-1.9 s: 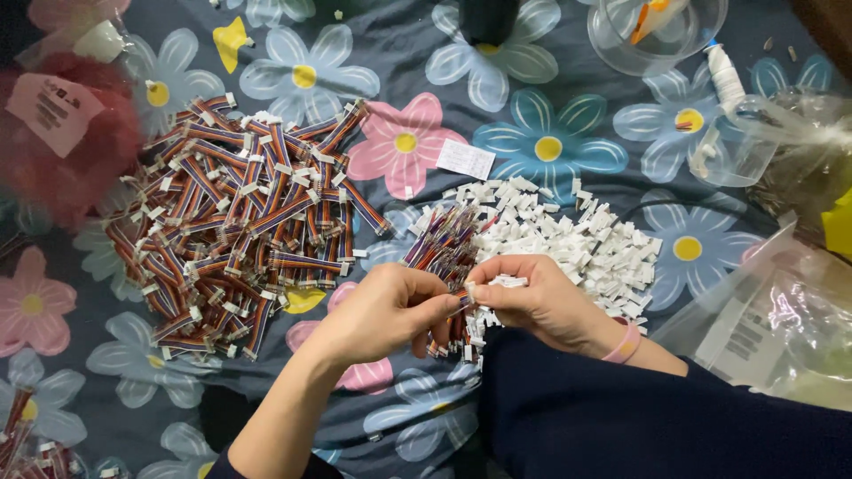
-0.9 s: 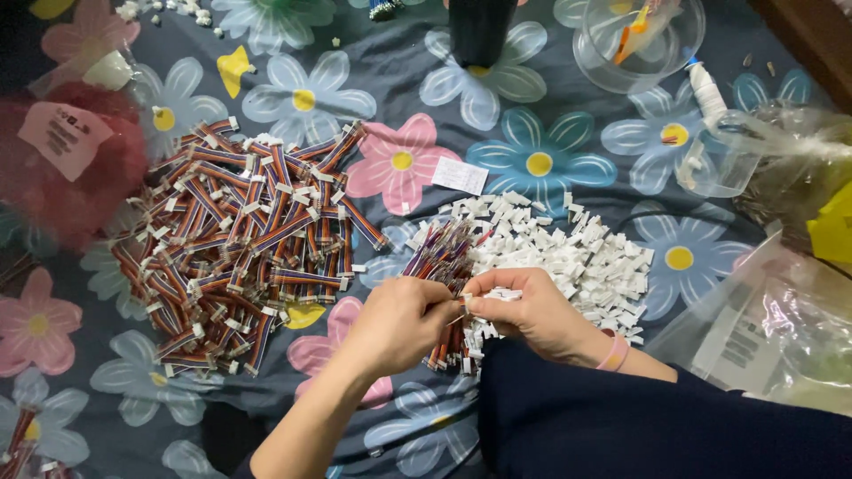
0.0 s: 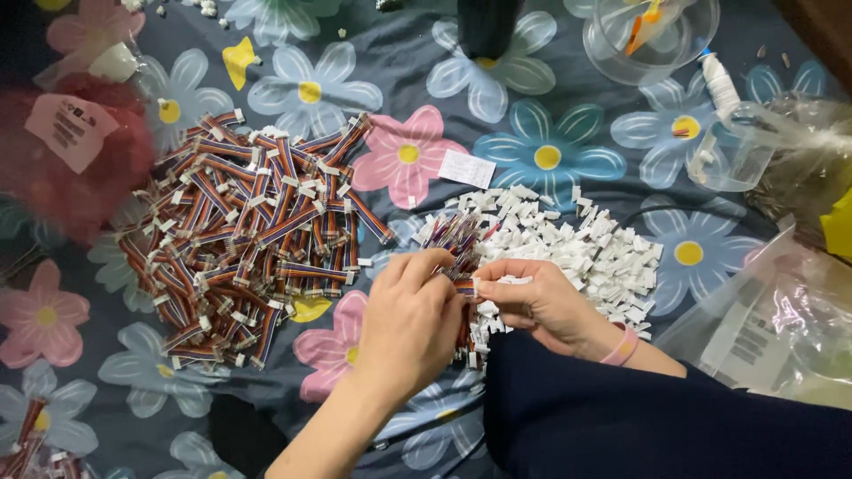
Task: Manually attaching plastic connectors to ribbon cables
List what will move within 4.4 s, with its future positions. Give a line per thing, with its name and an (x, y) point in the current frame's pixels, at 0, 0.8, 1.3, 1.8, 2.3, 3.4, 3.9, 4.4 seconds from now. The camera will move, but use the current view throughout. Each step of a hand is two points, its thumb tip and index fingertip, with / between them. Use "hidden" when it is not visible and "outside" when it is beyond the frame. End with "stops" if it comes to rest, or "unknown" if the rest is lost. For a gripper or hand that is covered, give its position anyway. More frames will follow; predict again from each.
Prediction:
striped ribbon cable: (455, 289) (458, 291) (337, 258) stops
striped ribbon cable: hidden hidden hidden (434, 303) (450, 276) (459, 333) (467, 328) (460, 299)
handful of white plastic connectors: (514, 282) (510, 285) (517, 296) (513, 309) (507, 324) hidden hidden (514, 297)
left hand: (458, 297)/(450, 301) (462, 301)/(454, 305) (411, 298)/(403, 284) (433, 285)/(432, 292) (452, 286)/(450, 295) (474, 309)/(493, 313) (488, 302)/(480, 327) (467, 294)/(479, 295)
right hand: (477, 288)/(473, 281) (475, 288)/(472, 285) (490, 263)/(474, 267) (456, 314)/(452, 330) (469, 296)/(467, 321) (471, 282)/(456, 295) (471, 277)/(470, 288) (487, 279)/(468, 266)

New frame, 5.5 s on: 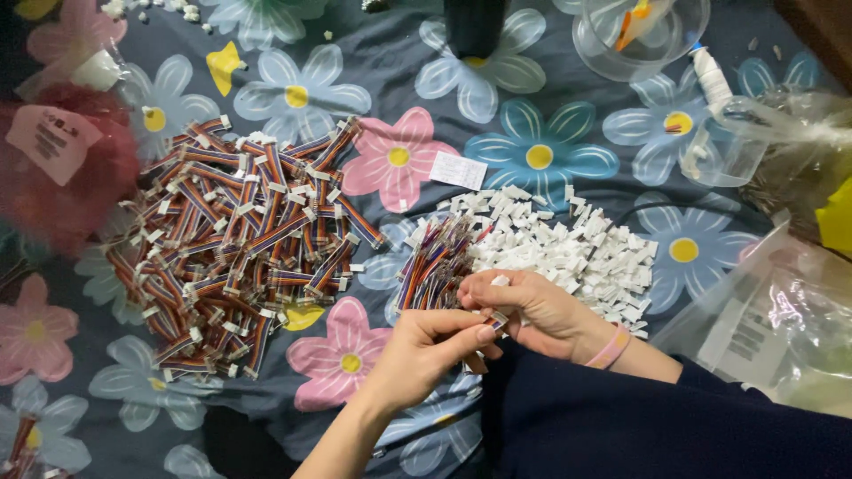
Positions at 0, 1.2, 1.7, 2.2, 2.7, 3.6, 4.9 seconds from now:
striped ribbon cable: (479, 329) (468, 329) (447, 329) (447, 327) (449, 326) (450, 322) (452, 314)
handful of white plastic connectors: (503, 285) hidden (516, 321) (517, 321) (499, 300) stops
left hand: (490, 333)/(502, 335) (474, 334)/(483, 337) (455, 330)/(458, 339) (456, 333)/(459, 340) (459, 338)/(456, 344) (461, 330)/(462, 343) (457, 316)/(456, 340)
right hand: (472, 291)/(463, 292) (467, 313)/(457, 308) (472, 313)/(465, 310) (473, 314)/(465, 307) (468, 321)/(465, 313) (466, 323)/(465, 313) (467, 314)/(464, 303)

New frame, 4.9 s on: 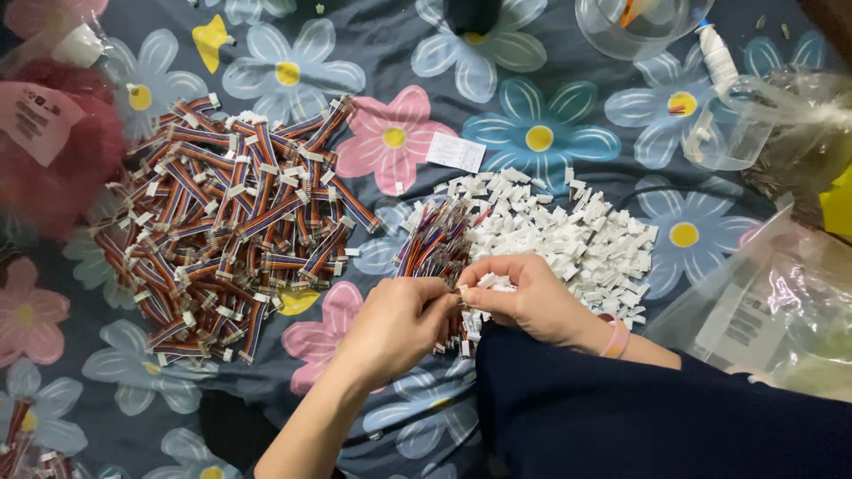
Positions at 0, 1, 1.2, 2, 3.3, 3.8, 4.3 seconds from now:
striped ribbon cable: hidden hidden hidden (437, 290) (456, 309) (465, 313) (464, 329)
handful of white plastic connectors: (495, 282) (507, 292) hidden hidden (509, 301) hidden hidden
left hand: (454, 301)/(453, 325) (456, 298)/(432, 298) (437, 291)/(430, 298) (437, 267)/(454, 259) (470, 305)/(482, 305) (474, 313)/(484, 317) (476, 337)/(487, 336)
right hand: (464, 300)/(461, 289) (478, 255)/(466, 264) (479, 262)/(471, 271) (454, 329)/(452, 334) (474, 270)/(464, 274) (467, 290)/(464, 290) (477, 313)/(461, 312)

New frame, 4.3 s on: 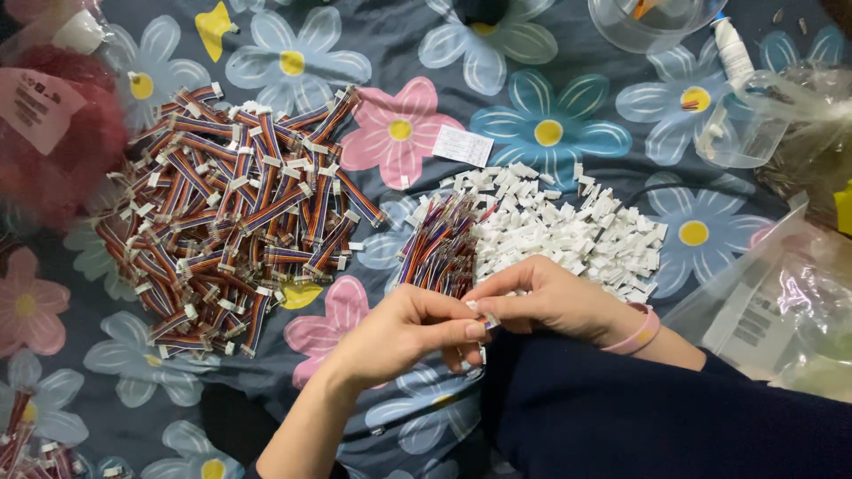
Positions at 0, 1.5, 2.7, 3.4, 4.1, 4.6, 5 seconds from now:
striped ribbon cable: (471, 326) (453, 314) (450, 309) (456, 302) (458, 292) (352, 192) (352, 192)
handful of white plastic connectors: hidden (516, 285) (516, 280) (516, 286) (517, 282) (538, 292) hidden
white plastic connector: (474, 307) (475, 301) (475, 292) (475, 295) (474, 284) hidden hidden
left hand: (485, 335)/(496, 334) (467, 317)/(465, 325) (459, 289)/(462, 308) (463, 304)/(470, 318) (469, 298)/(473, 323) (460, 316)/(439, 317) (447, 285)/(447, 293)
right hand: (484, 310)/(469, 309) (479, 304)/(473, 300) (475, 295)/(471, 288) (474, 301)/(470, 291) (476, 293)/(473, 281) (497, 242)/(489, 257) (473, 314)/(478, 344)

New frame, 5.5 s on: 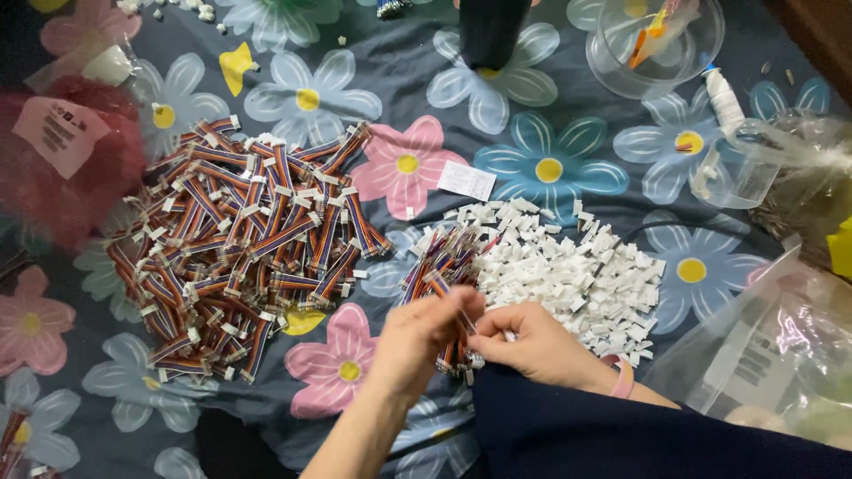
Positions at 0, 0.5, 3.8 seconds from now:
striped ribbon cable: (454, 305) (470, 367) hidden
left hand: (461, 298)/(474, 298) (484, 343)/(502, 347) unknown
right hand: (469, 342)/(485, 357) (474, 312)/(458, 325) (489, 318)/(481, 305)

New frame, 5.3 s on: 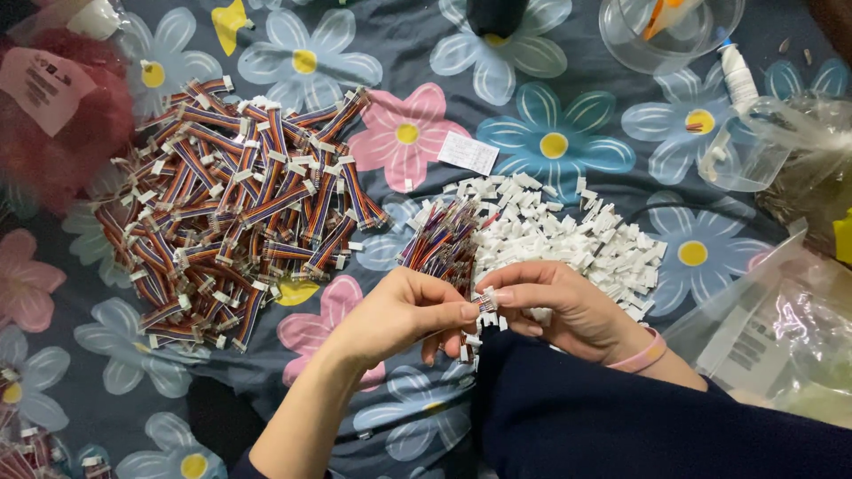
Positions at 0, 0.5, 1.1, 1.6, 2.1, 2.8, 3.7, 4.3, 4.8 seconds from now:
striped ribbon cable: (465, 311) (460, 310) (460, 297) (459, 298) (455, 300) (455, 292) (461, 289) (461, 289) hidden
handful of white plastic connectors: (535, 314) (525, 300) (514, 285) (509, 291) (506, 293) hidden hidden hidden (535, 301)
white plastic connector: (489, 297) (484, 301) (478, 288) (475, 294) (471, 297) (479, 286) (477, 289) (476, 290) hidden
left hand: (476, 317)/(478, 328) (473, 319)/(471, 325) (477, 310)/(477, 323) (467, 307)/(467, 327) (456, 302)/(448, 322) (472, 293)/(456, 291) (466, 298)/(458, 296) (463, 305)/(459, 304) (421, 308)/(416, 299)
right hand: (498, 299)/(481, 289) (489, 304)/(478, 295) (480, 297)/(476, 289) (477, 295)/(474, 288) (476, 298)/(473, 290) (482, 286)/(480, 283) (478, 291)/(477, 284) (480, 294)/(475, 284) (505, 250)/(495, 263)

